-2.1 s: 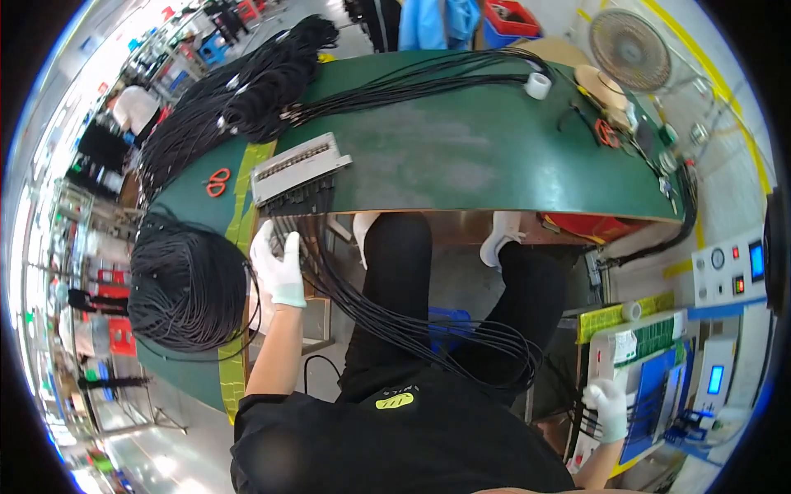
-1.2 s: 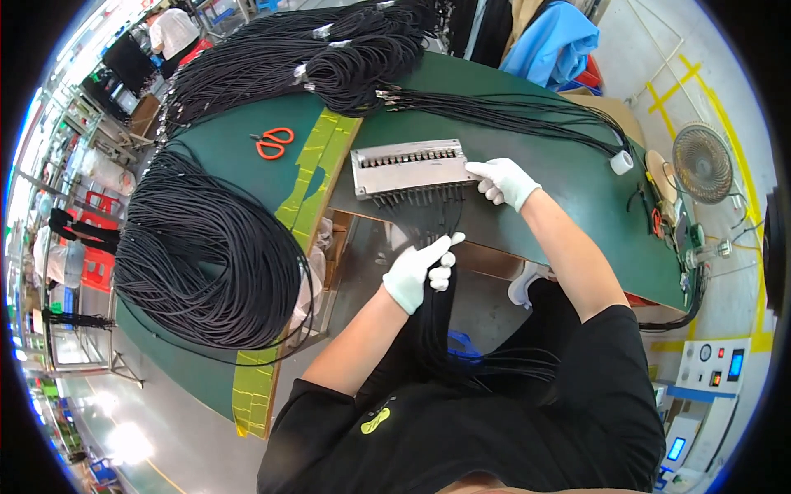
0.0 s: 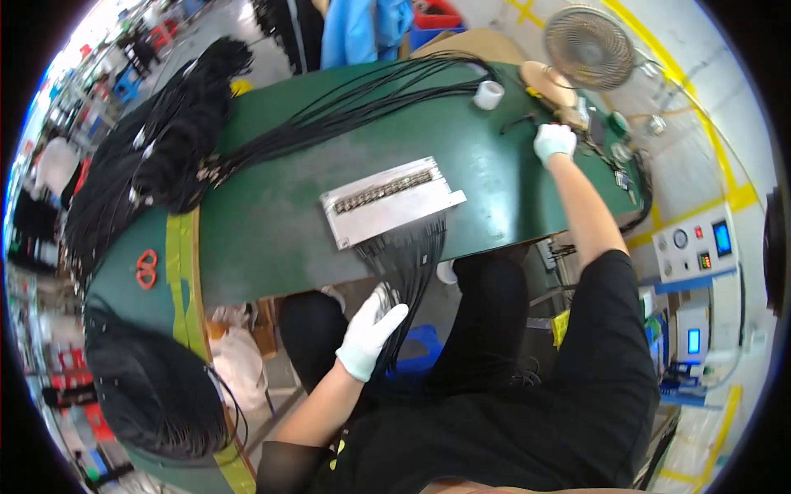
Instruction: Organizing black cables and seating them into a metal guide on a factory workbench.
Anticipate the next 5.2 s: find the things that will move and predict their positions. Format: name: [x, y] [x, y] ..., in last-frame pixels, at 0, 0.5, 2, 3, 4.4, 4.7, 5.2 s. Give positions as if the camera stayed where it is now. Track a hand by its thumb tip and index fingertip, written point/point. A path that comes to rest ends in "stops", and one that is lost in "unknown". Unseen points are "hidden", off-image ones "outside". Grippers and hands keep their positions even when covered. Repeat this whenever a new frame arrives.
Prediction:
black-handled cutting pliers: [529, 121] [427, 218] [373, 176] [372, 209] [512, 170] stops
left hand: [402, 309]/[400, 283] [401, 261]/[419, 244] unknown
right hand: [544, 134]/[546, 138] [464, 222]/[451, 213] [389, 200]/[370, 180] [394, 214]/[363, 185] [432, 187]/[433, 187] [422, 220]/[426, 216] [428, 216]/[437, 214]

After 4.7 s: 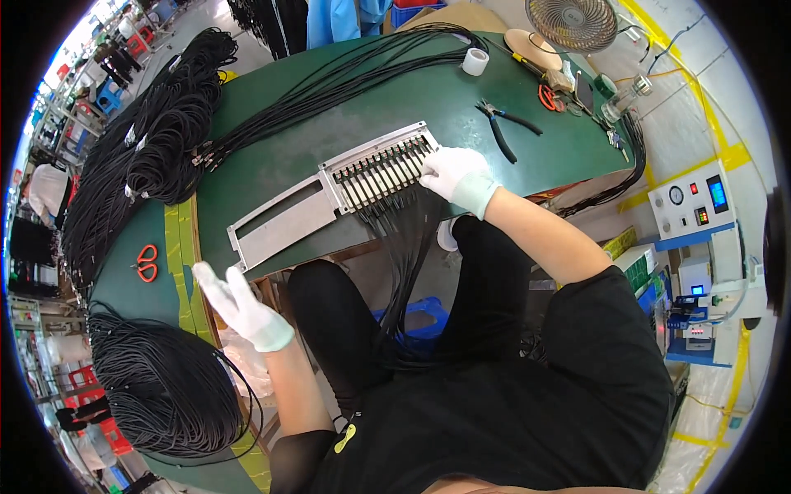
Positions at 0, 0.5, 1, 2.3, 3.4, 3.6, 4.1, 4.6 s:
bundle of black cables: [398, 303] [398, 303] [405, 277] stops
black-handled cutting pliers: [504, 125] [504, 125] [498, 117] [458, 147] [491, 151] [487, 146] [458, 160] [462, 147]
left hand: [231, 274]/[204, 264] [373, 196]/[368, 180] [389, 145]/[390, 131] [399, 166]/[405, 155] [398, 173]/[405, 156] [397, 166]/[406, 152] [395, 159]/[407, 159] [388, 156]/[399, 168]
right hand: [422, 181]/[426, 178] [428, 177]/[437, 175] [487, 138]/[502, 105] [456, 176]/[433, 143] [473, 163]/[446, 144] [467, 184]/[452, 143] [442, 203]/[428, 160] [462, 182]/[436, 149]

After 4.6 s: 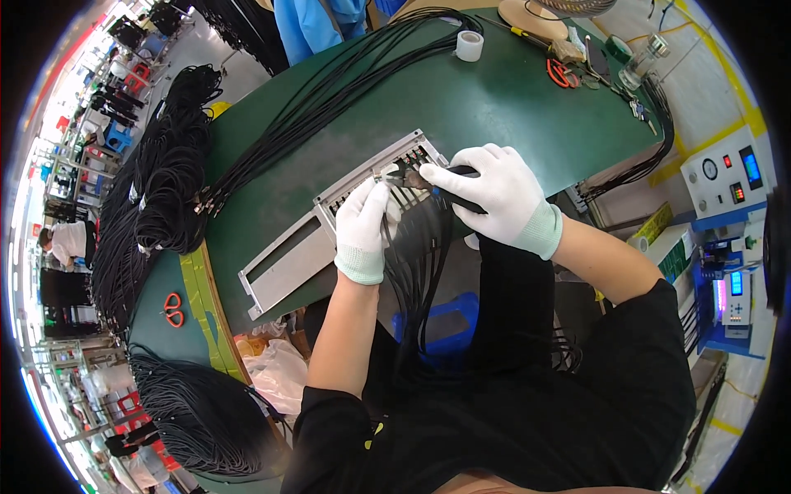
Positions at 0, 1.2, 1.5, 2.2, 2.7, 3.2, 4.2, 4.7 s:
left hand: [381, 183]/[395, 194] [399, 202]/[405, 210] [402, 204]/[411, 209] [401, 198]/[415, 194] stops
right hand: [467, 200]/[429, 171] [488, 188]/[433, 178] [490, 196]/[440, 180] [489, 197]/[444, 176] [490, 196]/[441, 175] [484, 199]/[438, 175] stops

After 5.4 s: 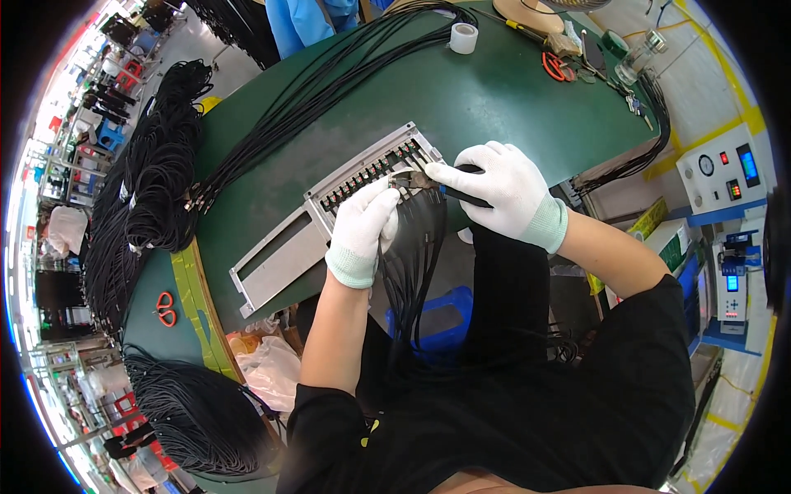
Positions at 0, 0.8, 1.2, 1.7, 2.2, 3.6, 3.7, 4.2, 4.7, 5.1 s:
bundle of black cables: [404, 309] [406, 310] [404, 311] [407, 308] [407, 313] [420, 332] [423, 336] [443, 337] [457, 334] [406, 383]
black-handled cutting pliers: [446, 186] [455, 185] [443, 191] [462, 185] [528, 112] [537, 125] stops
left hand: [391, 191]/[405, 181] [391, 189]/[407, 179] [395, 191]/[412, 186] [396, 194]/[409, 179] [400, 192]/[419, 175] [355, 234]/[313, 188] [354, 232]/[314, 187] [350, 234]/[310, 191] [343, 250]/[300, 205] [371, 369]/[405, 298]
right hand: [472, 199]/[432, 170] [475, 199]/[436, 163] [472, 204]/[431, 173] [478, 198]/[448, 156] [526, 124]/[529, 93] [412, 246]/[393, 255] [420, 248]/[392, 253] [435, 217]/[420, 252] [464, 329]/[457, 363] [401, 403]/[407, 414]

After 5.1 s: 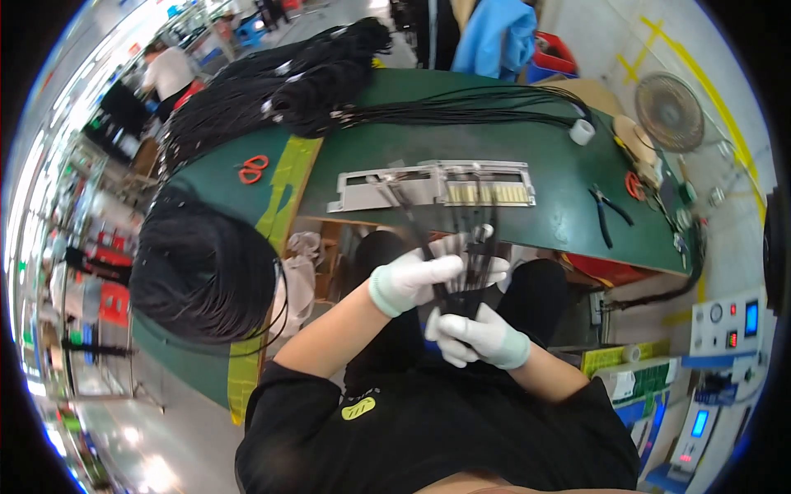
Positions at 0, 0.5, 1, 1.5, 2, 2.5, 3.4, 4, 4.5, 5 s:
hinged metal cable guide: [470, 184] [470, 184] [470, 184] [470, 184] [470, 184] [464, 193] [445, 190] stops
bundle of black cables: [460, 303] [430, 306] [381, 179] [486, 126] [464, 118] stops
left hand: [457, 264]/[494, 244] [432, 211]/[473, 217] [185, 50]/[191, 60] [390, 108]/[403, 109] [398, 149]/[391, 153] [392, 206]/[377, 200] [242, 255]/[220, 268] [198, 254]/[205, 260] [204, 249]/[208, 258] [217, 255]/[211, 256]
right hand: [444, 319]/[436, 338] [417, 344]/[405, 326] [507, 286]/[503, 273] [565, 121]/[565, 101] [612, 227]/[619, 215] [486, 222]/[489, 194] [481, 188]/[474, 174] stops

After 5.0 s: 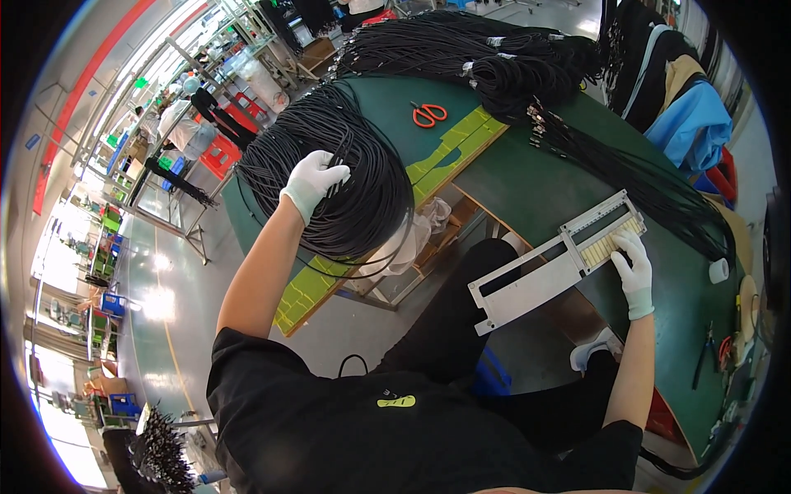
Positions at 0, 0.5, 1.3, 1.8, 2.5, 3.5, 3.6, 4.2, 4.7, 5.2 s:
black-handled cutting pliers: [707, 350] [707, 350] [707, 350] [707, 350] [707, 350] [707, 350] [707, 350] [707, 350] [707, 350] [725, 323]
bundle of black cables: [336, 169] [329, 154] [359, 181] [482, 283] [627, 248] [615, 269] [629, 272] [719, 299] [667, 347] [656, 343]
left hand: [348, 169]/[342, 168] [343, 170]/[333, 161] [375, 219]/[362, 209] [456, 297]/[456, 271] [473, 232]/[501, 202] [354, 181]/[360, 135] [342, 181]/[353, 125] [622, 304]/[673, 271] [598, 246]/[602, 233] [607, 255]/[611, 244]

